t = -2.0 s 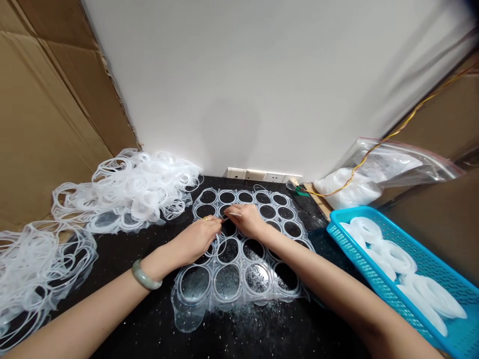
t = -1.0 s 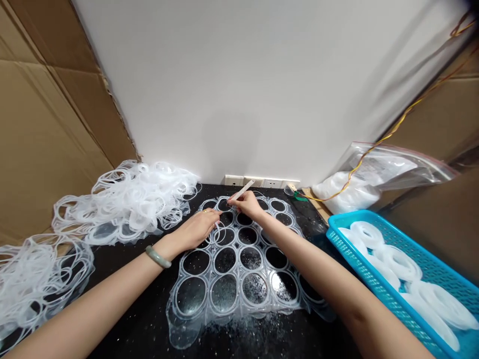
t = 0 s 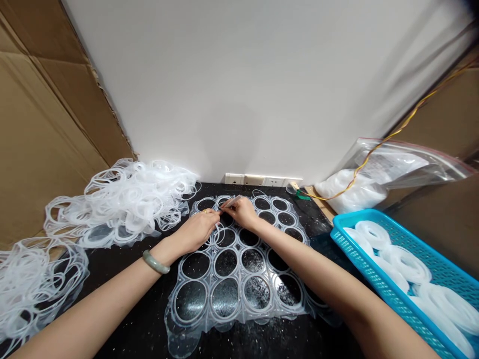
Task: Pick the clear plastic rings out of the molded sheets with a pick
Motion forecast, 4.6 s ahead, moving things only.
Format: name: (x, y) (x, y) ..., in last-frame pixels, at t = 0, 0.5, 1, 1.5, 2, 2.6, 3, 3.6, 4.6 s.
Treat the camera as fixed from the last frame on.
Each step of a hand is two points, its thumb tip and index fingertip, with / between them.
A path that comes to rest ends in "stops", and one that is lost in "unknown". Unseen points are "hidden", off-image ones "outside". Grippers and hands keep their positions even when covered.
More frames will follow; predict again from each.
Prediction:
slim metal pick: (231, 202) (247, 171) (270, 185) (287, 237) (300, 266) (281, 284) (279, 288) (282, 247) (270, 252)
clear molded sheet of rings: (239, 256) (240, 256) (248, 264) (267, 298) (267, 298) (256, 269) (253, 265) (248, 267) (248, 260)
bunch of clear plastic rings: (215, 233) (214, 233) (217, 225) (231, 266) (227, 295) (238, 355) outside outside (242, 322)
left hand: (218, 222)/(221, 228) (215, 224)/(219, 229) (223, 223)/(226, 226) (247, 262)/(243, 261) (239, 290)/(241, 285) (249, 351)/(257, 346) (253, 353)/(258, 349) (249, 351)/outside (244, 306)/(255, 305)
right hand: (224, 209)/(220, 210) (244, 170)/(242, 172) (252, 196)/(252, 197) (267, 260)/(261, 254) (281, 292)/(275, 288) (262, 303)/(260, 302) (262, 305)/(260, 308) (278, 247)/(270, 246) (254, 269)/(253, 268)

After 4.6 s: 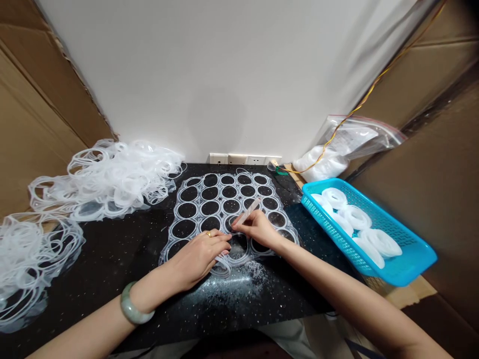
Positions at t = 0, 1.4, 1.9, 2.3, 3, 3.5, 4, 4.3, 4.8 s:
slim metal pick: (245, 214) (246, 186) (264, 190) (255, 218) (253, 227) (256, 221) (253, 224) (241, 224) (243, 240)
bunch of clear plastic rings: (221, 263) (217, 222) (228, 211) (231, 212) (201, 192) (203, 211) (209, 219) (189, 226) (177, 241)
single clear plastic ring: hidden hidden hidden hidden hidden hidden hidden (210, 226) (217, 240)
left hand: (223, 252)/(232, 252) (223, 217)/(229, 215) (234, 209)/(230, 214) (240, 209)/(239, 214) (205, 189)/(203, 189) (202, 203)/(203, 199) (207, 212)/(208, 210) (197, 218)/(201, 219) (192, 234)/(196, 234)
right hand: (232, 227)/(232, 228) (234, 198)/(232, 199) (244, 197)/(241, 196) (241, 218)/(236, 205) (244, 225)/(236, 201) (241, 217)/(236, 203) (226, 223)/(224, 209) (217, 228)/(219, 216) (227, 237)/(228, 232)

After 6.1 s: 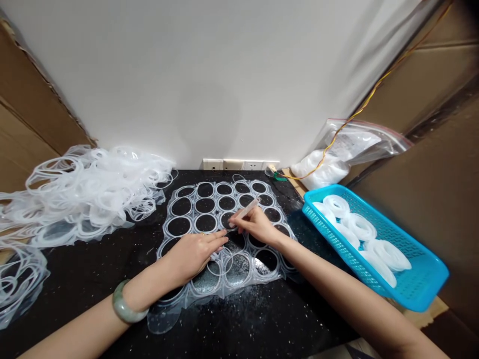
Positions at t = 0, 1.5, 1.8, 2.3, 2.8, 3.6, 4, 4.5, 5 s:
slim metal pick: (244, 212) (236, 231) (236, 218) (238, 196) (237, 198) (229, 201) (238, 181) (241, 180) (236, 183)
bunch of clear plastic rings: hidden (214, 252) (212, 251) (211, 235) (211, 235) (207, 236) (208, 225) (208, 216) (207, 218)
right hand: (228, 220)/(230, 225) (228, 230)/(227, 231) (230, 217)/(228, 220) (224, 204)/(227, 208) (224, 204)/(224, 209) (224, 205)/(222, 209) (226, 188)/(227, 192) (227, 188)/(228, 192) (224, 190)/(223, 196)

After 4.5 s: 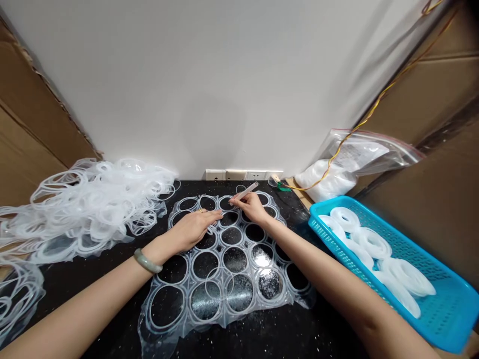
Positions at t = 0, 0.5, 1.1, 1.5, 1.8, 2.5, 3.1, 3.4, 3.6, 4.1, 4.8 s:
slim metal pick: (244, 192) (239, 195) (239, 197) (239, 197) (237, 200) (237, 199) (235, 194) (245, 175) (265, 155) (267, 191) (277, 239)
bunch of clear plastic rings: (210, 230) (208, 232) (210, 234) (210, 234) (210, 234) (209, 234) (207, 237) (205, 237) (203, 238) (206, 223) (217, 300)
left hand: (208, 224)/(224, 217) (209, 224)/(224, 219) (211, 224)/(226, 219) (212, 224)/(227, 218) (213, 224)/(227, 219) (212, 225)/(226, 219) (207, 227)/(224, 221) (204, 228)/(222, 222) (203, 229)/(220, 223) (214, 218)/(222, 208) (230, 273)/(237, 275)
right hand: (230, 200)/(230, 205) (226, 202)/(226, 208) (227, 203)/(226, 208) (227, 204)/(226, 209) (226, 206)/(224, 210) (225, 204)/(224, 209) (228, 194)/(227, 196) (241, 172)/(237, 174) (257, 156)/(252, 159) (248, 196)/(244, 199) (266, 245)/(256, 245)

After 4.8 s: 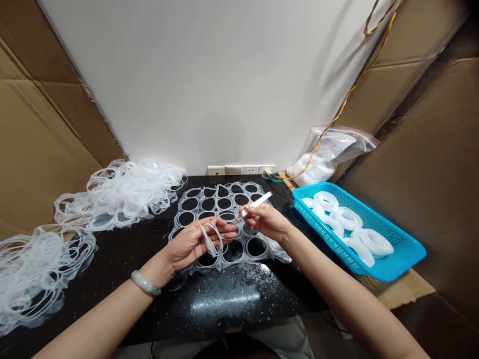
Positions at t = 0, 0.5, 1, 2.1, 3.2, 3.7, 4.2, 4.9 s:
slim metal pick: (254, 204) (257, 210) (256, 211) (286, 241) (307, 286) (299, 240) (270, 225) (265, 249)
bunch of clear plastic rings: (211, 238) (204, 246) (207, 246) (236, 273) (229, 284) (234, 272) stops
left hand: (220, 223)/(225, 226) (215, 226)/(229, 223) (218, 227)/(232, 225) (242, 262)/(240, 269) (245, 268)/(251, 269) (245, 252)/(249, 256) stops
right hand: (246, 207)/(241, 210) (247, 214)/(241, 217) (247, 216)/(240, 219) (267, 245)/(264, 247) (281, 274)/(272, 269) (274, 238)/(273, 239) (257, 232)/(257, 233) (253, 234)/(250, 234)

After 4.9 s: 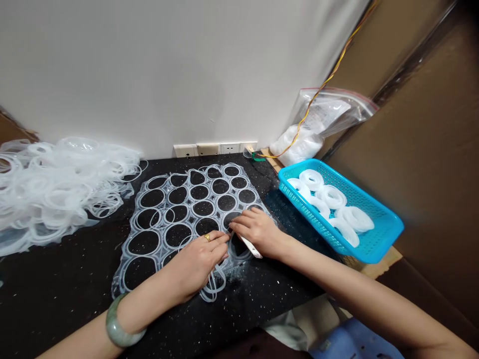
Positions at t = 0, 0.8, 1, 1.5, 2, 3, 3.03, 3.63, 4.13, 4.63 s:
slim metal pick: (249, 244) (287, 160) (270, 171) (242, 197) (240, 202) (236, 201) (236, 201) (232, 216) (229, 207) (263, 170)
bunch of clear plastic rings: (213, 283) (211, 289) (208, 286) (209, 260) (210, 260) (211, 259) (211, 259) (210, 257) (212, 258) (206, 241)
left hand: (225, 253)/(228, 259) (222, 259)/(225, 266) (221, 255)/(230, 254) (218, 233)/(220, 242) (217, 234)/(217, 244) (219, 234)/(222, 241) (219, 234)/(222, 240) (219, 232)/(219, 244) (218, 234)/(222, 241) (216, 222)/(220, 226)
right hand: (234, 230)/(231, 228) (276, 158)/(271, 156) (254, 175)/(251, 176) (224, 209)/(223, 209) (226, 209)/(222, 211) (223, 209)/(220, 211) (223, 209)/(220, 211) (225, 214)/(219, 215) (224, 205)/(220, 207) (244, 171)/(241, 172)

